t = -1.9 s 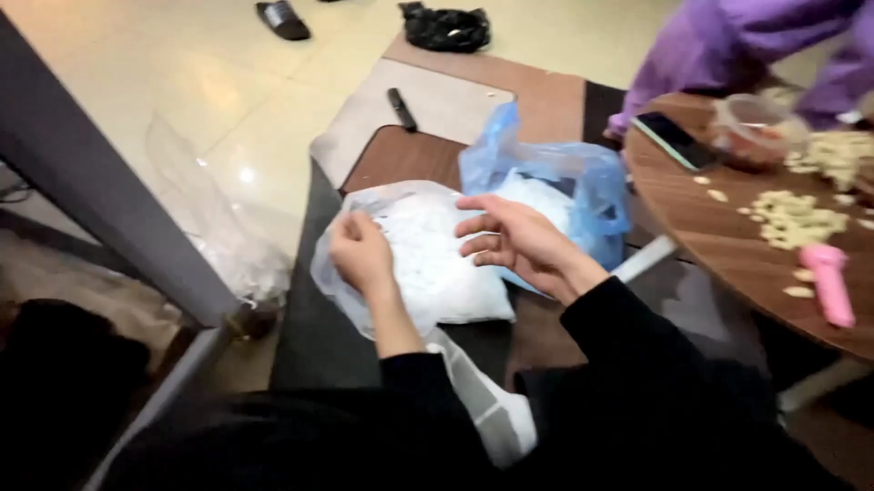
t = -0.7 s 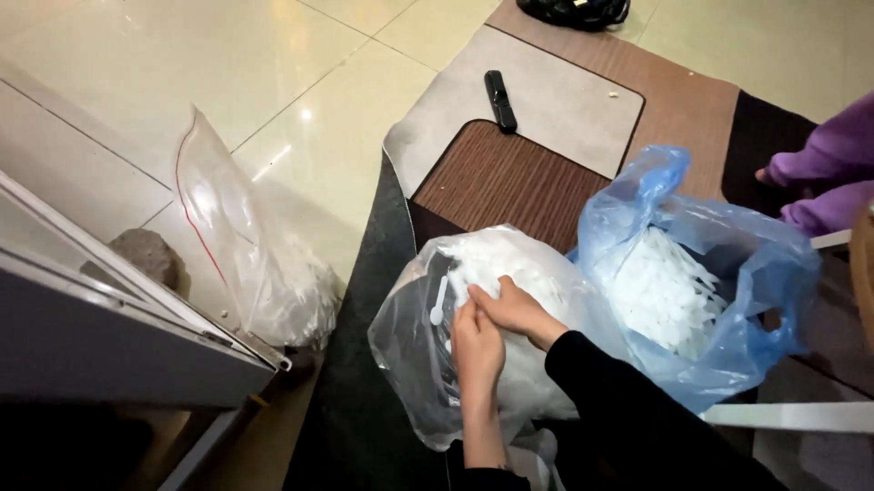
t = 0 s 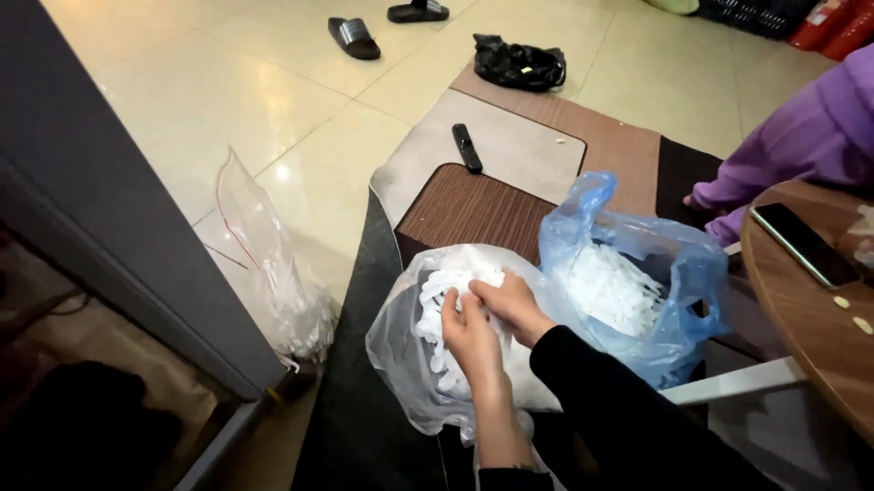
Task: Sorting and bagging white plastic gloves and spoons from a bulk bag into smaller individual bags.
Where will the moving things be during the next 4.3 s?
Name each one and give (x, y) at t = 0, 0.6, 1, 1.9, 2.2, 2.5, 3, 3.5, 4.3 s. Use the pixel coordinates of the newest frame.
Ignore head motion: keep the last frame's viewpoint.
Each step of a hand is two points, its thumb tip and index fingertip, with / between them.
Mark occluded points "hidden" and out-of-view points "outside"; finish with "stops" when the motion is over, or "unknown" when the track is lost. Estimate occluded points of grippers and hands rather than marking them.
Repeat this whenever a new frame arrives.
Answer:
bunch of white plastic spoons: (462, 291) (469, 293) (492, 314) (705, 339) (746, 315) (846, 265) outside outside (814, 444)
left hand: (469, 294)/(452, 290) (407, 314)/(397, 305) (410, 293)/(435, 288) (649, 225)/(676, 252) (696, 206)/(714, 218) (807, 156)/(832, 164) outside outside/(842, 250) outside/(873, 436)
right hand: (464, 287)/(488, 283) (478, 287)/(492, 285) (488, 319)/(490, 306) (726, 318)/(688, 333) (758, 303)/(741, 320) (859, 242)/(832, 265) outside outside/(828, 301) (833, 421)/(799, 416)

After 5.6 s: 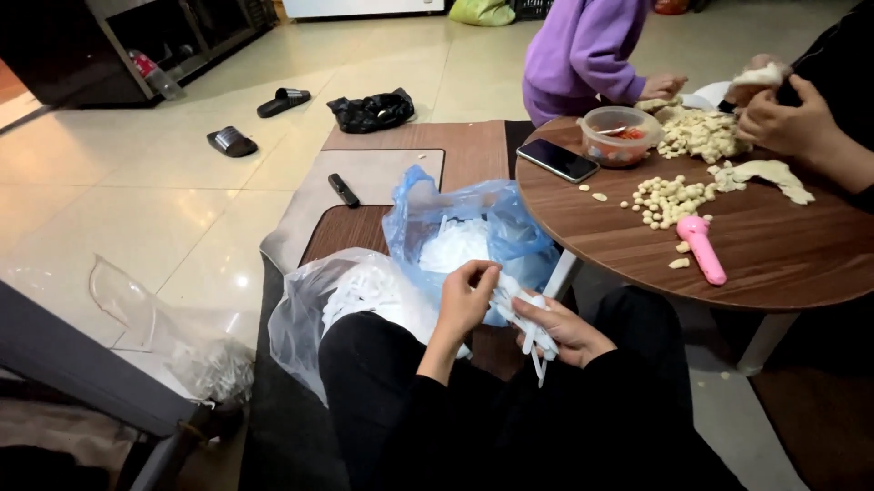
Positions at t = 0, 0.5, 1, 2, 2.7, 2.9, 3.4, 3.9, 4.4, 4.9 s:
white plastic spoon: hidden (488, 282) (400, 147) hidden hidden hidden hidden hidden hidden hidden
white plastic spoon: hidden hidden hidden hidden (497, 309) (494, 308) (457, 267) (390, 192) hidden hidden
left hand: (495, 269)/(497, 268) (477, 264)/(482, 268) (379, 171)/(375, 163) (459, 276)/(445, 265) (491, 301)/(488, 303) (488, 298)/(487, 303) (451, 280)/(455, 289) (347, 199)/(356, 200) (475, 295)/(477, 302) (483, 305)/(484, 315)
right hand: (518, 300)/(515, 302) (519, 297)/(513, 297) (527, 290)/(513, 289) (535, 286)/(521, 285) (514, 305)/(514, 309) (513, 310)/(509, 308) (517, 307)/(511, 307) (520, 302)/(514, 306) (519, 299)/(515, 303) (513, 308)/(512, 307)

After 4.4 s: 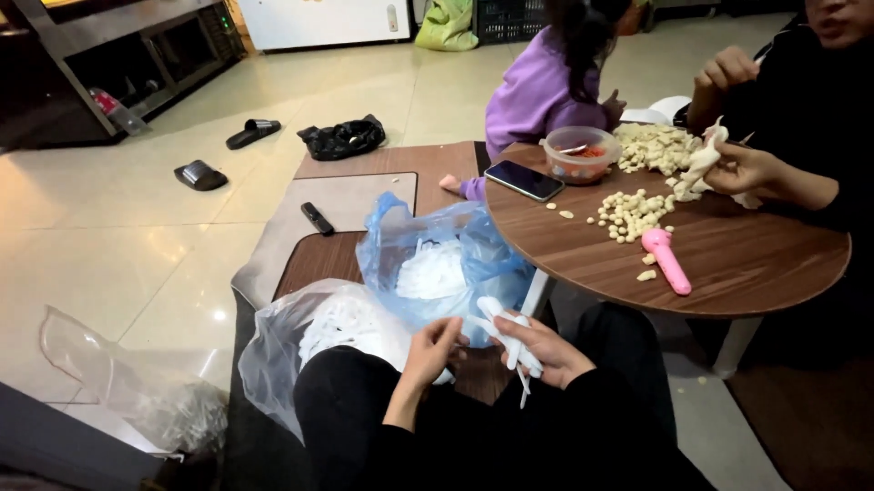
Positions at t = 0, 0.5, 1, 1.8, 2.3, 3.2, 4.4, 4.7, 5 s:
bunch of white plastic spoons: (509, 336) (508, 342) (518, 329) (509, 337) (508, 338) (518, 328) (528, 336) (517, 336) (534, 319)
white plastic spoon: hidden (479, 334) (360, 244) hidden hidden hidden hidden hidden hidden
left hand: (457, 317)/(460, 324) (466, 327)/(467, 337) (330, 265)/(336, 269) (468, 325)/(468, 331) (479, 329)/(479, 338) (471, 331)/(477, 347) (380, 260)/(391, 263) (454, 316)/(456, 313) (501, 358)/(504, 357)
right hand: (501, 319)/(497, 323) (496, 328)/(495, 327) (510, 308)/(505, 312) (498, 322)/(497, 328) (494, 326)/(496, 329) (509, 307)/(509, 315) (517, 308)/(518, 320) (509, 314)/(508, 323) (526, 313)/(526, 306)

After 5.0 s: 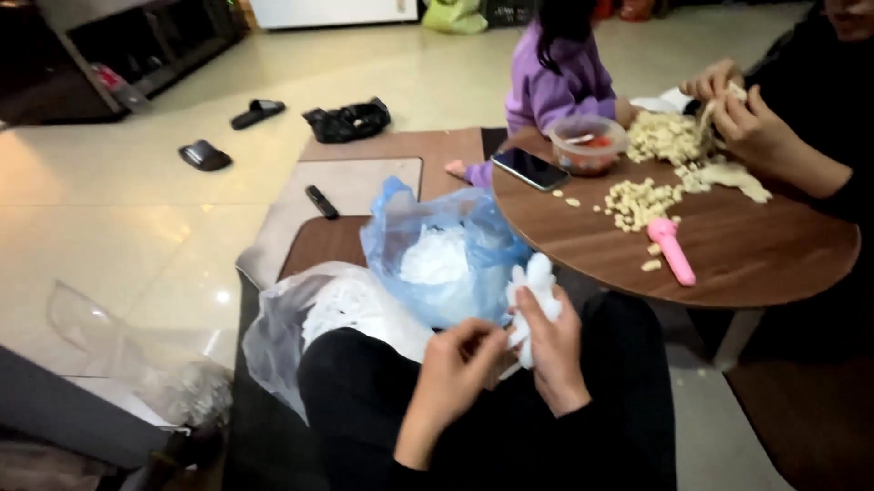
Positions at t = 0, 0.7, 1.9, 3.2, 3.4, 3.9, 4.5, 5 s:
bunch of white plastic spoons: (533, 303) (568, 292) (507, 315) (517, 312) (517, 315) (534, 300) (506, 316) (503, 313)
left hand: (498, 339)/(501, 338) (414, 295)/(414, 290) (483, 308)/(479, 317) (457, 286)/(454, 274) (473, 297)/(479, 302) (211, 299)/(221, 284) (455, 280)/(452, 265) (456, 291)/(462, 301)
right hand: (525, 296)/(525, 289) (567, 270)/(556, 266) (495, 301)/(492, 298) (506, 299)/(496, 296) (504, 307)/(496, 303) (527, 283)/(514, 280) (490, 312)/(482, 305) (498, 300)/(476, 297)

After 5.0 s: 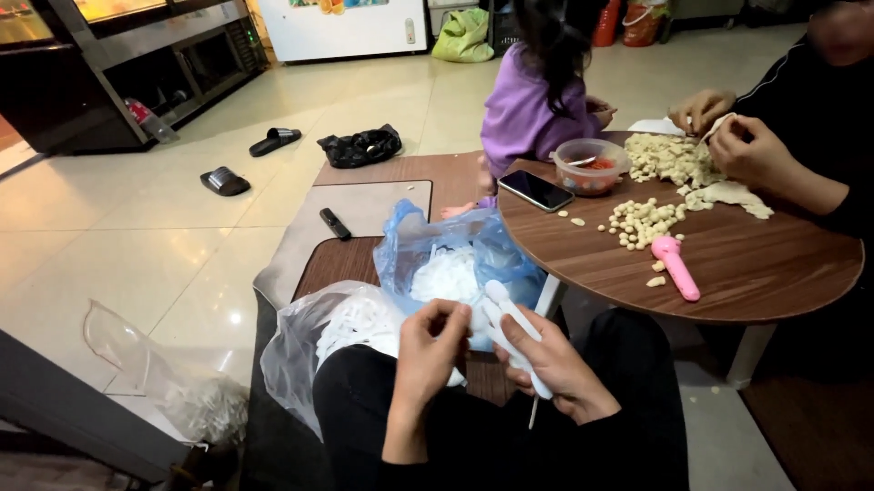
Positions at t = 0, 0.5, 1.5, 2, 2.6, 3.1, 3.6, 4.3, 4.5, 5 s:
bunch of white plastic spoons: (512, 331) (534, 336) (540, 337) (558, 320) (586, 318) (552, 328) (532, 340) (545, 333) (536, 338) (515, 338)
white plastic spoon: (479, 321) (408, 260) hidden hidden hidden hidden hidden hidden hidden hidden
white plastic spoon: hidden hidden hidden hidden hidden hidden (506, 333) (330, 256) hidden hidden
left hand: (466, 310)/(472, 320) (402, 277)/(380, 261) (257, 331)/(238, 306) (500, 341)/(505, 354) (438, 325)/(446, 315) (418, 280)/(399, 261) (516, 336)/(509, 326) (305, 326)/(288, 316) (411, 309)/(385, 275) (457, 307)/(458, 305)
right hand: (506, 319)/(486, 316) (534, 308)/(516, 321) (535, 306)/(518, 310) (560, 293)/(553, 292) (605, 287)/(591, 287) (549, 298)/(535, 292) (521, 309)/(513, 319) (542, 318)/(525, 309) (526, 319)/(515, 314) (486, 331)/(485, 331)

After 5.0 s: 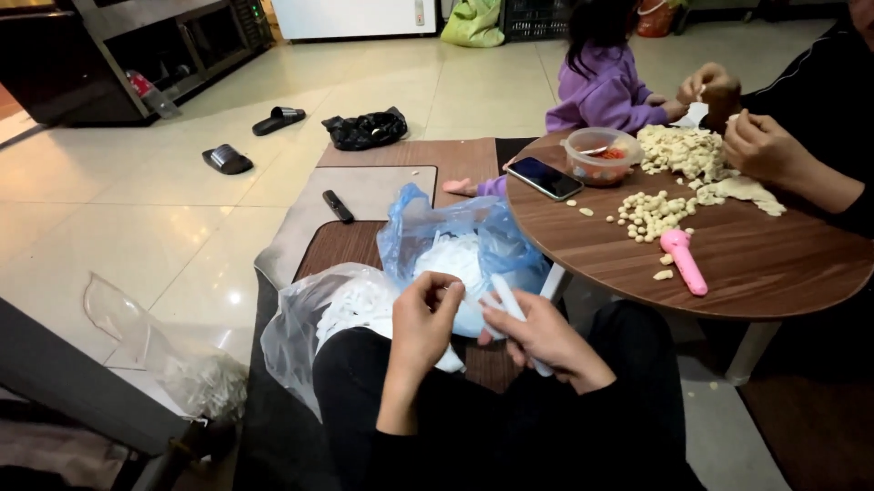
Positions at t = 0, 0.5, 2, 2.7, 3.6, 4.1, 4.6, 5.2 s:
bunch of white plastic spoons: (516, 321) (542, 287) (546, 313) (540, 324) (554, 318) (547, 318) (516, 311) (538, 300)
left hand: (460, 287)/(460, 286) (426, 265)/(428, 258) (423, 260)/(405, 242) (498, 314)/(497, 312) (470, 275)/(476, 280) (409, 250)/(372, 221) (490, 315)/(487, 315) (431, 277)/(434, 273)
right hand: (488, 312)/(486, 313) (526, 257)/(514, 262) (535, 296)/(521, 297) (513, 319)/(520, 340) (529, 304)/(516, 314) (523, 308)/(516, 316) (493, 314)/(488, 329) (507, 305)/(504, 330)

